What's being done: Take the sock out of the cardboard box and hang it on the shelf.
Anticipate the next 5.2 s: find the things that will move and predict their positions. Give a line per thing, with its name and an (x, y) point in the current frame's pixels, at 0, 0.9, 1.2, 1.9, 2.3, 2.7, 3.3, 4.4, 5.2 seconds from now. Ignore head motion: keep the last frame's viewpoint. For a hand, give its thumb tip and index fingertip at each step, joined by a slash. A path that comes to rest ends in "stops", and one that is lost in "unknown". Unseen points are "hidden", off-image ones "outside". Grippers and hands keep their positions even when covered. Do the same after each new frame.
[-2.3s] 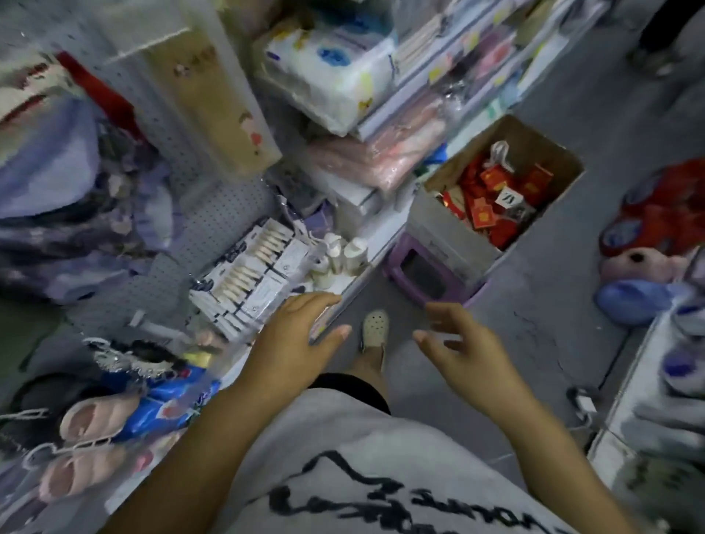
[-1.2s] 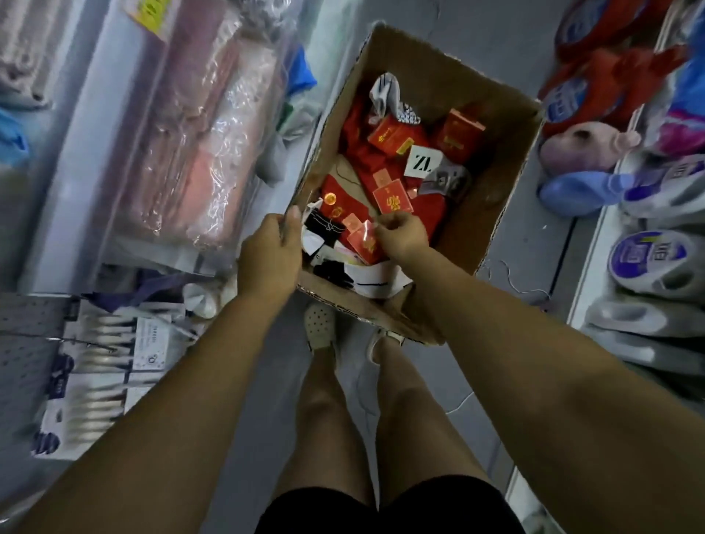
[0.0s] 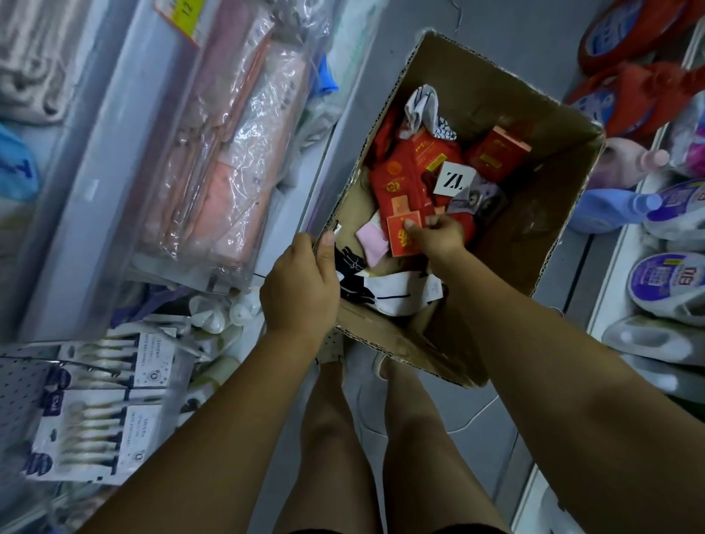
red sock with round orange sticker: (399, 204) (588, 235) outside hidden hidden hidden hidden hidden hidden
red sock with gold emblem: (432, 160) (601, 163) (501, 220) hidden hidden hidden hidden hidden hidden
open cardboard box: (457, 209) (460, 234) stops
left hand: (329, 233)/(316, 256) (401, 256)/(391, 286) (550, 235)/(458, 219) unknown
right hand: (406, 222)/(420, 225) (540, 260)/(558, 263) (611, 302)/(580, 275) outside/(692, 466) unknown

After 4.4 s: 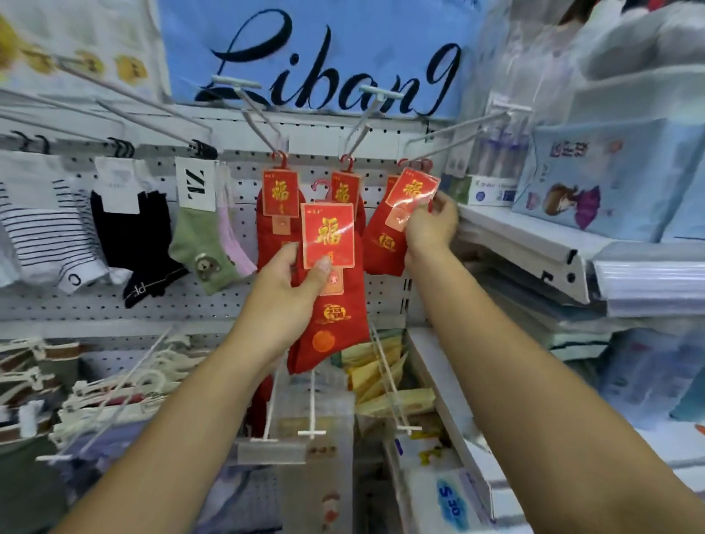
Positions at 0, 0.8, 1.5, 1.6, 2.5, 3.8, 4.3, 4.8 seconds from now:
red sock with round orange sticker: (329, 286) (360, 279) (389, 230) (389, 235) (403, 231) stops
red sock with gold emblem: (397, 224) (408, 201) hidden hidden hidden hidden hidden hidden
left hand: (327, 256)/(330, 247) (362, 245)/(368, 239) (372, 166)/(365, 145) (371, 172)/(365, 145) (382, 455)/(388, 402) outside outside outside
right hand: (423, 198)/(428, 192) (403, 225)/(396, 220) (422, 197)/(428, 175) (419, 203)/(424, 180) (467, 489)/(485, 445) outside outside outside

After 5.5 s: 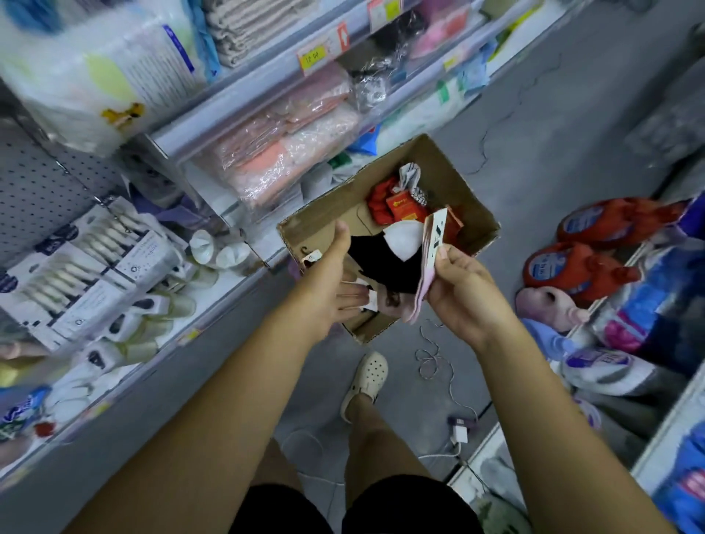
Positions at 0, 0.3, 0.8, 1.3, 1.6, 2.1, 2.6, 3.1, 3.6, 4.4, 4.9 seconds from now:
pink bear sock: (428, 264) (425, 338) (317, 321) hidden hidden hidden hidden hidden hidden hidden hidden
black ankle sock: (380, 259) (365, 297) (157, 301) outside hidden hidden hidden hidden hidden hidden hidden
left hand: (343, 220)/(367, 277) (361, 217)/(388, 252) (98, 209)/(158, 203) unknown
right hand: (433, 255)/(415, 253) (435, 317)/(416, 315) (346, 255)/(328, 247) unknown

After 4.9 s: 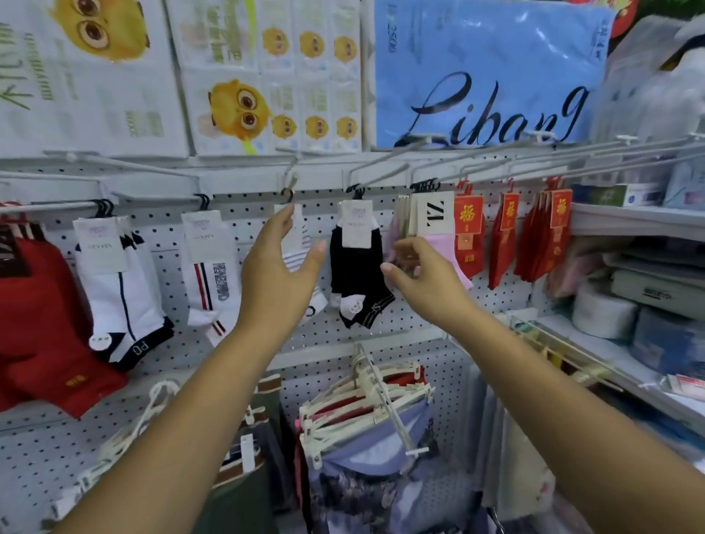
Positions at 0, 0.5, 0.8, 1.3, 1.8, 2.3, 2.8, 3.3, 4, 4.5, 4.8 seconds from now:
left hand: (323, 242)/(294, 202) outside/(443, 489) outside outside outside outside outside outside outside outside outside
right hand: (384, 263)/(393, 248) outside/(558, 497) outside outside outside outside outside outside outside outside outside

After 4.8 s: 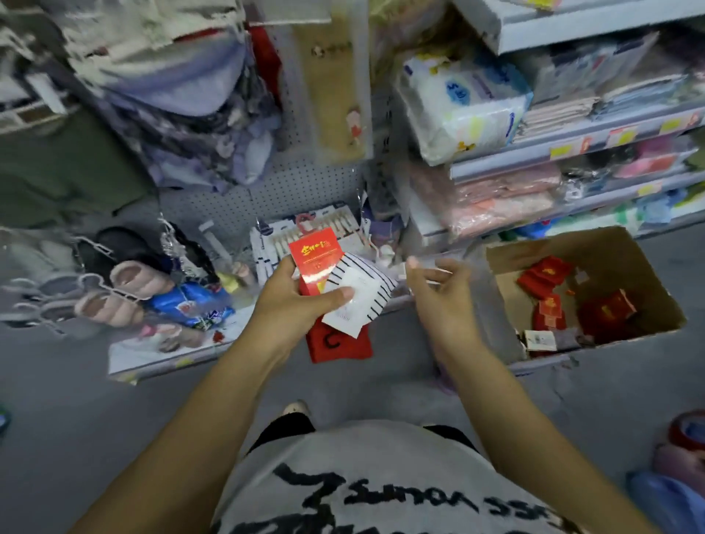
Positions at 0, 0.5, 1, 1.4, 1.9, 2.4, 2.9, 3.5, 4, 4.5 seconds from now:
white sock with thin black stripes: (358, 292) (202, 272) (142, 110) outside outside outside outside stops
red sock with barcode label: (325, 286) (127, 254) (9, 122) outside outside outside outside outside outside outside
left hand: (352, 294)/(330, 262) (137, 238)/(160, 233) outside outside outside outside outside outside outside outside
right hand: (406, 260)/(421, 264) (172, 261)/(185, 254) (84, 63)/(109, 57) outside outside outside outside outside outside outside

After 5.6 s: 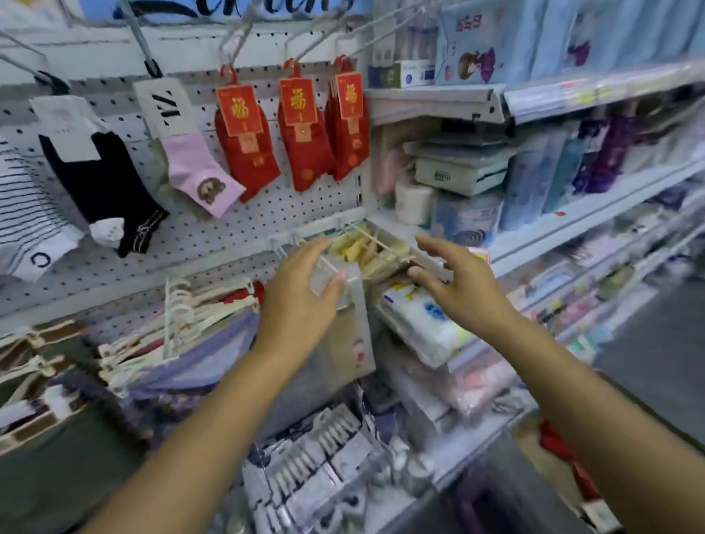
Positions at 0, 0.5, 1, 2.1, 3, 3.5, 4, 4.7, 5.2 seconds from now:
white sock with black trim: hidden (584, 518) (584, 518) (533, 486) (619, 451) (552, 528) outside outside (256, 501)
yellow bear sock: hidden hidden hidden (571, 485) (594, 448) (509, 526) outside outside outside
left hand: (345, 271)/(334, 236) (492, 443)/(480, 408) (558, 460)/(533, 427) (555, 463)/(517, 429) (625, 454)/(621, 464) (532, 497)/(532, 506) outside outside (55, 517)/(58, 492)
right hand: (413, 270)/(418, 243) (614, 468)/(618, 451) (620, 489)/(613, 476) (535, 478)/(546, 483) (629, 456)/(609, 453) outside/(558, 529) outside outside (231, 462)/(258, 440)

